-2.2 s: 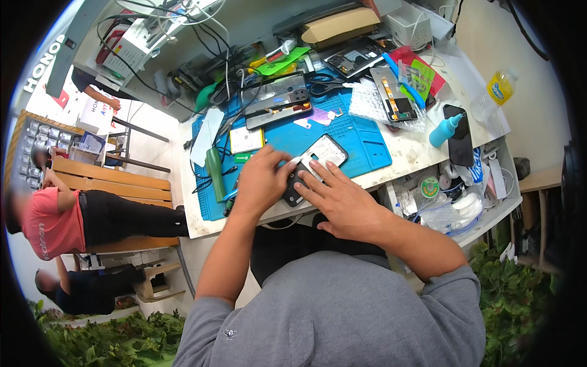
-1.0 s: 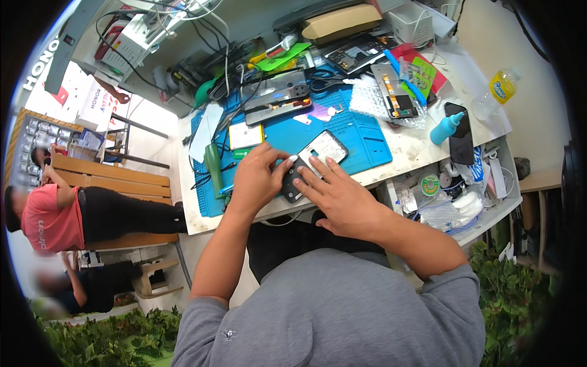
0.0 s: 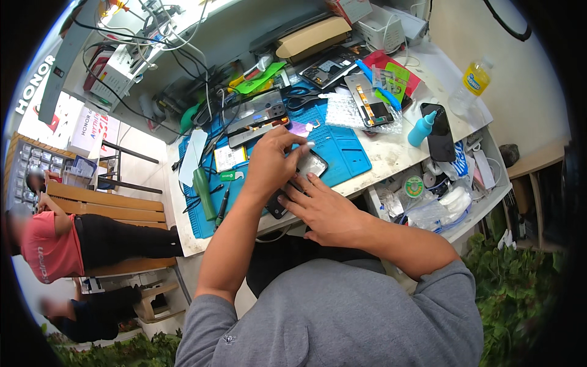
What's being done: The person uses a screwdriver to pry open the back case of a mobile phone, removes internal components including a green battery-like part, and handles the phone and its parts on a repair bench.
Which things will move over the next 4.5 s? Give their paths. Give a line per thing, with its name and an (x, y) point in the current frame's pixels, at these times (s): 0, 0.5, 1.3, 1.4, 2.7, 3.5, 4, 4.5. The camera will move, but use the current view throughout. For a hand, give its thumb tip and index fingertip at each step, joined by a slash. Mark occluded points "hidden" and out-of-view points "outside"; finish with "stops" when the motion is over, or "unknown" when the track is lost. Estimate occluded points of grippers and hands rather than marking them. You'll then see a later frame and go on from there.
blue and white toothbrush: (275, 155) (281, 158) (258, 182) (258, 181) (242, 201) (249, 189) (252, 186) (244, 198)
left hand: (306, 153)/(303, 145) (306, 149)/(302, 142) (281, 175)/(281, 164) (280, 175)/(280, 163) (253, 187)/(251, 183) (273, 174)/(268, 168) (275, 170)/(272, 166) (268, 179)/(264, 175)
right hand: (306, 233)/(281, 197) (306, 233)/(283, 196) (305, 215)/(315, 169) (304, 216)/(316, 168) (308, 210)/(301, 166) (303, 208)/(299, 169) stops

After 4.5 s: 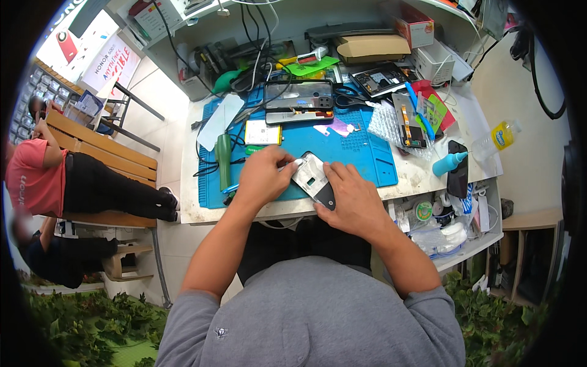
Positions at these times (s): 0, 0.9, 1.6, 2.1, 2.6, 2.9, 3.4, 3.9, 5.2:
blue and white toothbrush: (264, 177) (255, 170) (271, 170) (273, 170) (253, 182) (249, 173) (264, 172) (266, 154) (260, 189)
left hand: (295, 166)/(290, 161) (286, 162)/(288, 155) (297, 161)/(301, 155) (297, 163)/(301, 156) (279, 177)/(284, 169) (278, 172)/(282, 164) (288, 160)/(292, 152) (299, 152)/(302, 146) (286, 183)/(284, 178)
right hand: (320, 204)/(329, 165) (320, 205)/(330, 167) (320, 204)/(328, 167) (319, 205)/(328, 169) (320, 205)/(328, 167) (320, 204)/(329, 169) (319, 205)/(328, 170) (319, 205)/(329, 167) (316, 222)/(307, 186)

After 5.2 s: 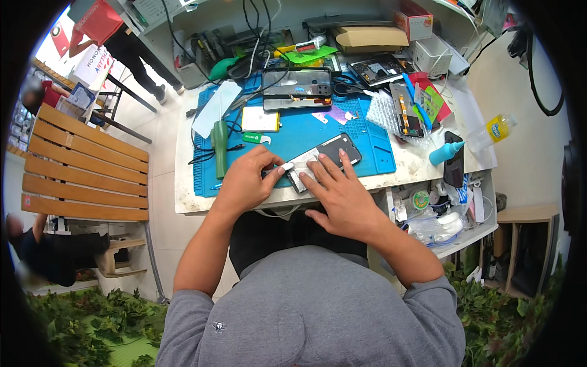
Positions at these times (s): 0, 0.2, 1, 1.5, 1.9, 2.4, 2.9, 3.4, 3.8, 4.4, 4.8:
blue and white toothbrush: (256, 176) (272, 162) (285, 161) (348, 127) (347, 123) (344, 114) (322, 109) (188, 135) (184, 161) (214, 140) (220, 139)
left hand: (282, 170)/(280, 165) (292, 161)/(292, 156) (284, 163)/(280, 157) (337, 135)/(336, 128) (338, 139)/(338, 132) (336, 134)/(337, 127) (324, 115)/(323, 110) (200, 113)/(197, 108) (195, 124)/(194, 117) (236, 139)/(229, 123) (241, 140)/(244, 123)
right hand: (313, 210)/(304, 172) (308, 217)/(301, 175) (307, 217)/(299, 176) (307, 217)/(298, 174) (308, 217)/(298, 175) (309, 217)/(298, 176) (310, 217)/(299, 176) (315, 207)/(313, 164) (258, 365)/outside (355, 180)/(350, 167) (361, 178)/(358, 164)

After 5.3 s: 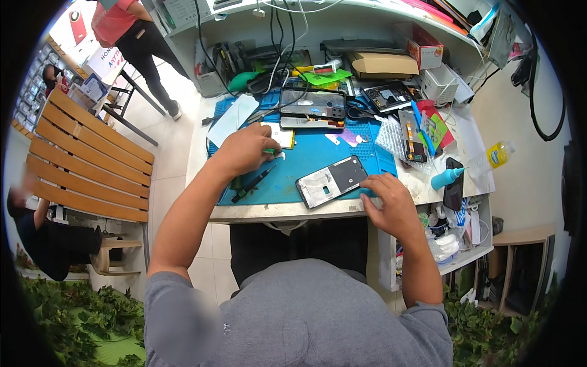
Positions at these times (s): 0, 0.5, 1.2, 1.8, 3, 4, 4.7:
blue and white toothbrush: (263, 153) (282, 155) stops
small flat green pry tool: (271, 151) (314, 152) (346, 170) (346, 169) (345, 170) (346, 172) (340, 162)
left hand: (268, 159)/(277, 151) (316, 156)/(318, 145) (346, 159)/(344, 153) (347, 160)/(345, 156) (347, 161)/(347, 157) (347, 161)/(347, 156) (342, 148)/(345, 146)
right hand: (365, 198)/(365, 187) (357, 191)/(368, 171) (351, 192)/(364, 172) stops

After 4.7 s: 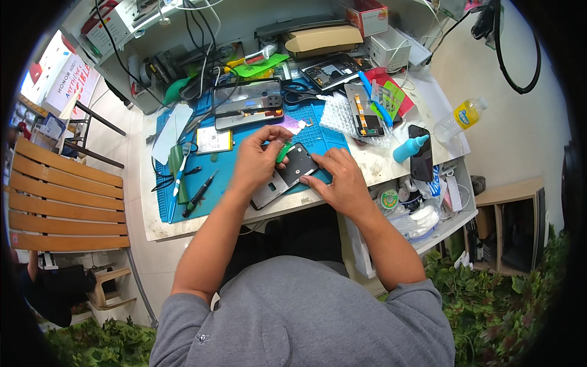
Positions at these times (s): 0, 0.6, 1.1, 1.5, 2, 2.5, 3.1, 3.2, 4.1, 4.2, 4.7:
small flat green pry tool: (283, 153) (291, 127) (300, 134) (300, 137) (301, 136) stops
left hand: (285, 137)/(289, 134) (294, 136)/(293, 133) (294, 140)/(299, 130) (295, 142)/(300, 133) (296, 142)/(301, 134) (297, 142)/(301, 134) (299, 143)/(308, 137) stops

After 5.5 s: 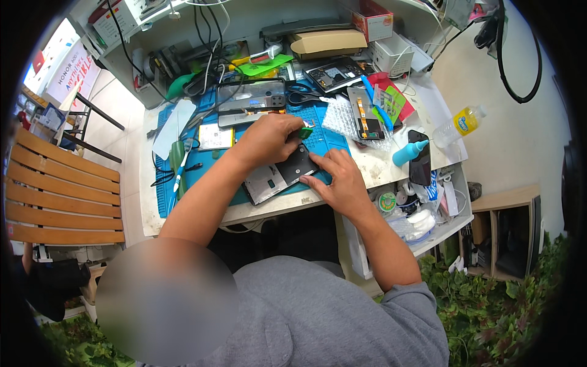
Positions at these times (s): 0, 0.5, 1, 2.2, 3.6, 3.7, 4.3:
black and silver phone frame: (281, 173) (282, 175) (279, 174) (281, 173) (266, 152) (265, 153) (269, 155)
blue and white toothbrush: (181, 172) (181, 172) (181, 172) (181, 172) (181, 185) (183, 181) (158, 121)
small flat green pry tool: (305, 132) (299, 130) (221, 125) (223, 178) (199, 120) stops
left hand: (296, 141)/(302, 129) (292, 142)/(291, 131) (221, 142)/(225, 134) (227, 190)/(229, 185) (192, 153)/(183, 142) (193, 162)/(184, 148) (162, 121)/(162, 113)
right hand: (304, 181)/(313, 157) (304, 179)/(313, 155) (306, 179)/(315, 158) (302, 134)/(303, 133) (272, 167)/(276, 136) (272, 169)/(275, 136) (322, 181)/(316, 162)

